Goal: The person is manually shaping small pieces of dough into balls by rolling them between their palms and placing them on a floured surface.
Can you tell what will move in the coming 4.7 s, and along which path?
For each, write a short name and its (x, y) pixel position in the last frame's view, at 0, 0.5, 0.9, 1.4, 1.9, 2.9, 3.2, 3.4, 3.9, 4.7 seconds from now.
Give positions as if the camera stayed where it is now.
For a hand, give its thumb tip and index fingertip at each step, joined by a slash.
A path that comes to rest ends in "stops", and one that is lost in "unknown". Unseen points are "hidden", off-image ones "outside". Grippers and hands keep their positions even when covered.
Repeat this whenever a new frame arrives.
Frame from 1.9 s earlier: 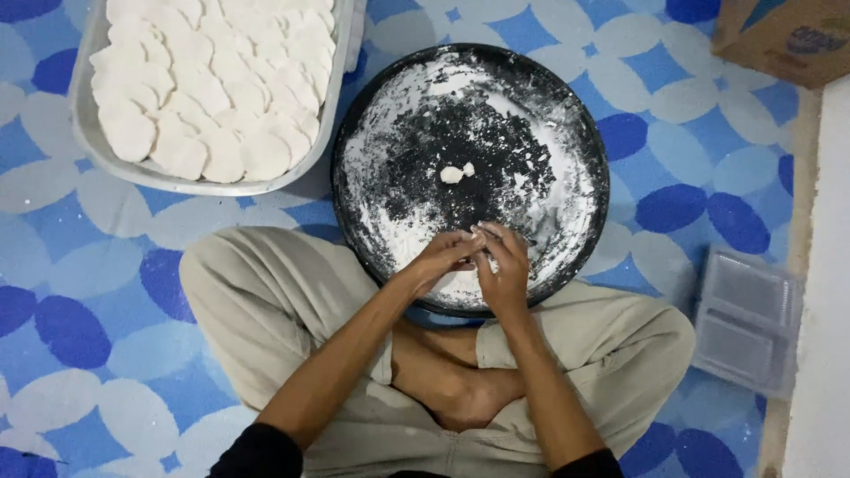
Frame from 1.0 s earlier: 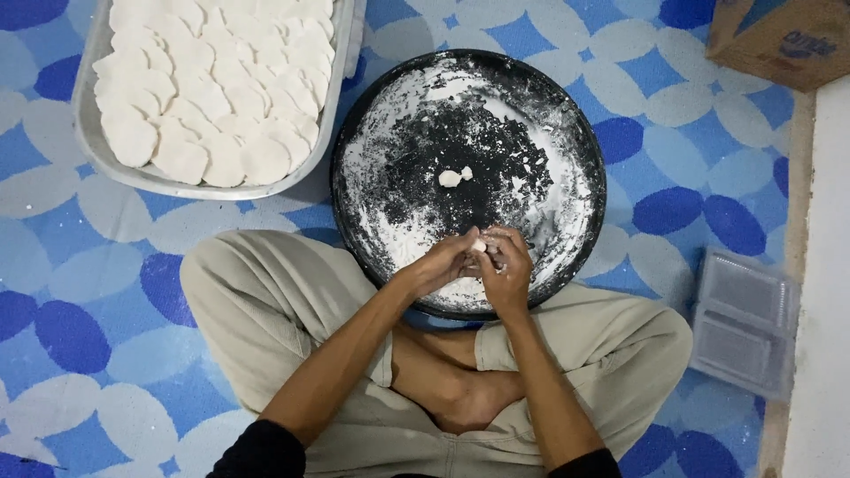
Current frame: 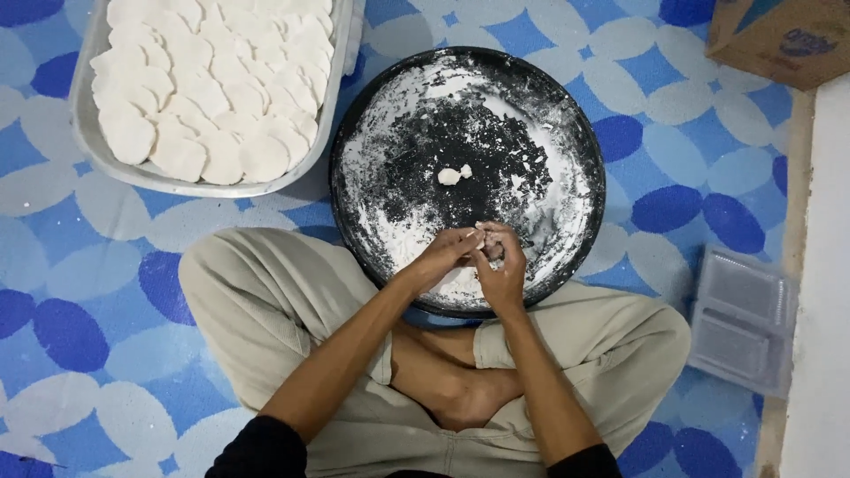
left hand: (486, 228)/(494, 244) (488, 237)/(498, 247) (483, 229)/(489, 241) (484, 229)/(491, 256) (489, 237)/(488, 253) (482, 236)/(476, 251) (483, 231)/(489, 246) (484, 234)/(478, 252) (482, 224)/(487, 246) (472, 216)/(487, 238)
right hand: (473, 244)/(481, 236) (474, 238)/(482, 231) (475, 246)/(481, 238) (473, 242)/(483, 234) (476, 244)/(479, 229) (470, 243)/(469, 221) (471, 247)/(474, 233) (469, 247)/(468, 233) (473, 247)/(474, 233) (465, 249)/(476, 239)

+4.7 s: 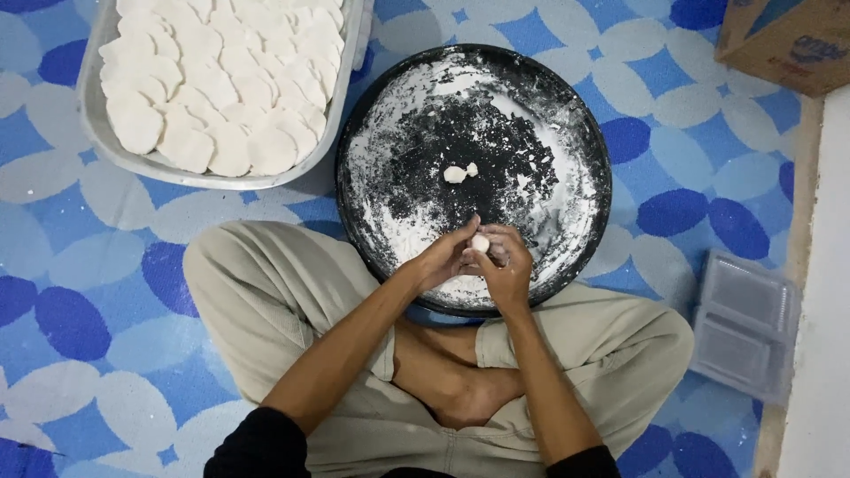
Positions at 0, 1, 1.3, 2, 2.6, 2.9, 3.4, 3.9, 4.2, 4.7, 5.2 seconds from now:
left hand: (478, 215)/(491, 238) (483, 230)/(481, 251) (487, 238)/(482, 252) (486, 237)/(491, 250) (490, 236)/(490, 252) (485, 219)/(499, 241) (487, 234)/(492, 248) (486, 230)/(488, 248) (483, 233)/(487, 250) stops

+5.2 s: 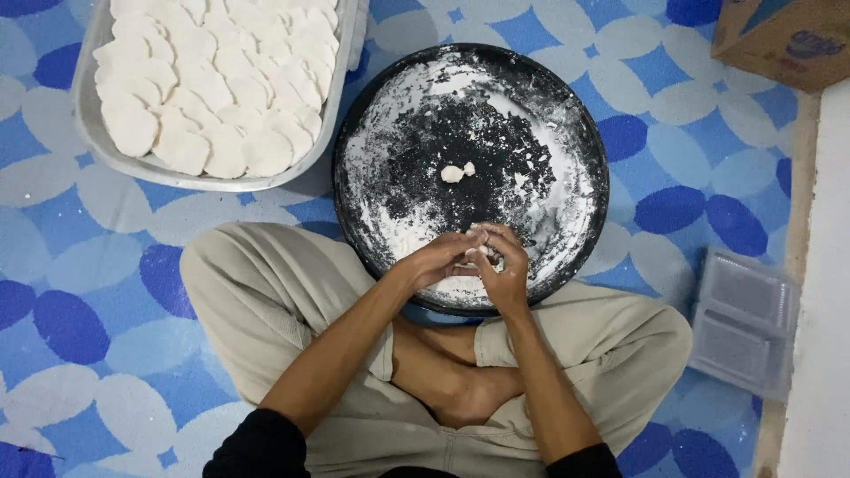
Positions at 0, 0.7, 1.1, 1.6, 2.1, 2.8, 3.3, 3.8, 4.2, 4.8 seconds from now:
small white dough ball: (481, 248) (480, 244) (483, 245) (482, 244) (482, 244) (488, 241) (493, 236) (499, 239) (484, 224) (479, 228)
left hand: (485, 235)/(485, 250) (482, 231)/(491, 241) (479, 233)/(485, 241) (479, 231)/(484, 242) (482, 234)/(485, 248) (481, 234)/(485, 250) (483, 235)/(494, 243) (482, 237)/(490, 237) (479, 237)/(482, 228) (485, 234)/(486, 241)
right hand: (470, 245)/(469, 238) (466, 246)/(476, 236) (471, 246)/(478, 236) (477, 246)/(479, 223) (470, 243)/(469, 234) (480, 244)/(482, 237) (486, 236)/(491, 230) (489, 236)/(492, 227) (479, 240)/(490, 216) (479, 238)/(480, 220)

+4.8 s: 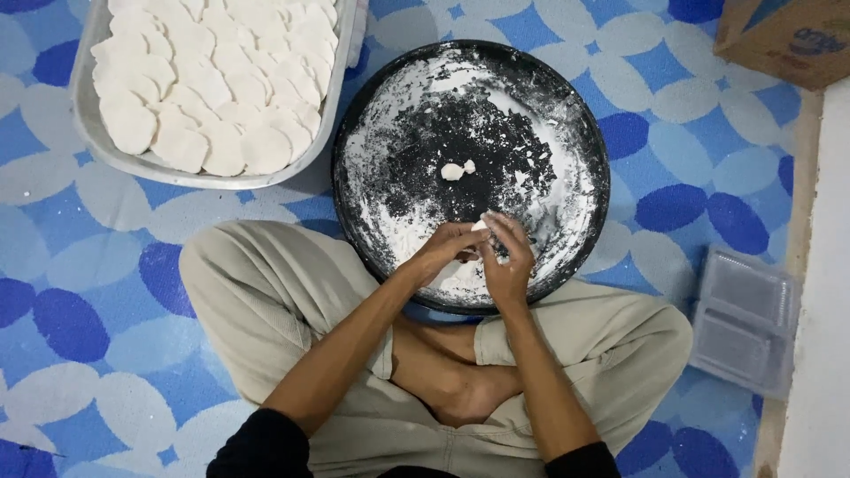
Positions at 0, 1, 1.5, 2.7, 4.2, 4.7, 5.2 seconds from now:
left hand: (485, 233)/(486, 240) (486, 243)/(483, 254) (486, 227)/(492, 231) (482, 229)/(489, 237) (479, 223)/(485, 228) (478, 219)/(484, 230) (478, 216)/(482, 236)

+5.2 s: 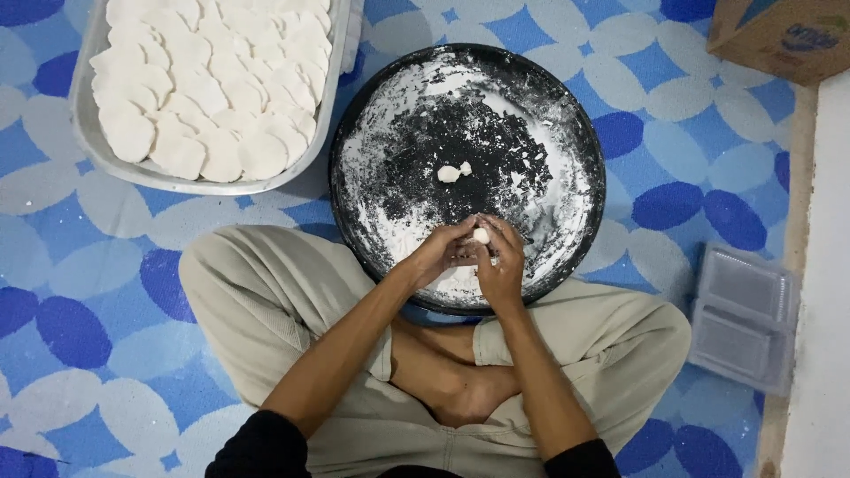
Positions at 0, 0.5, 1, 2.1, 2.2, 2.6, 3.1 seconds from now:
left hand: (473, 218)/(478, 238) (476, 225)/(480, 240) (473, 226)/(479, 241) (477, 235)/(482, 239) (483, 247)/(479, 237) (485, 243)/(478, 245) (488, 239)/(483, 252)

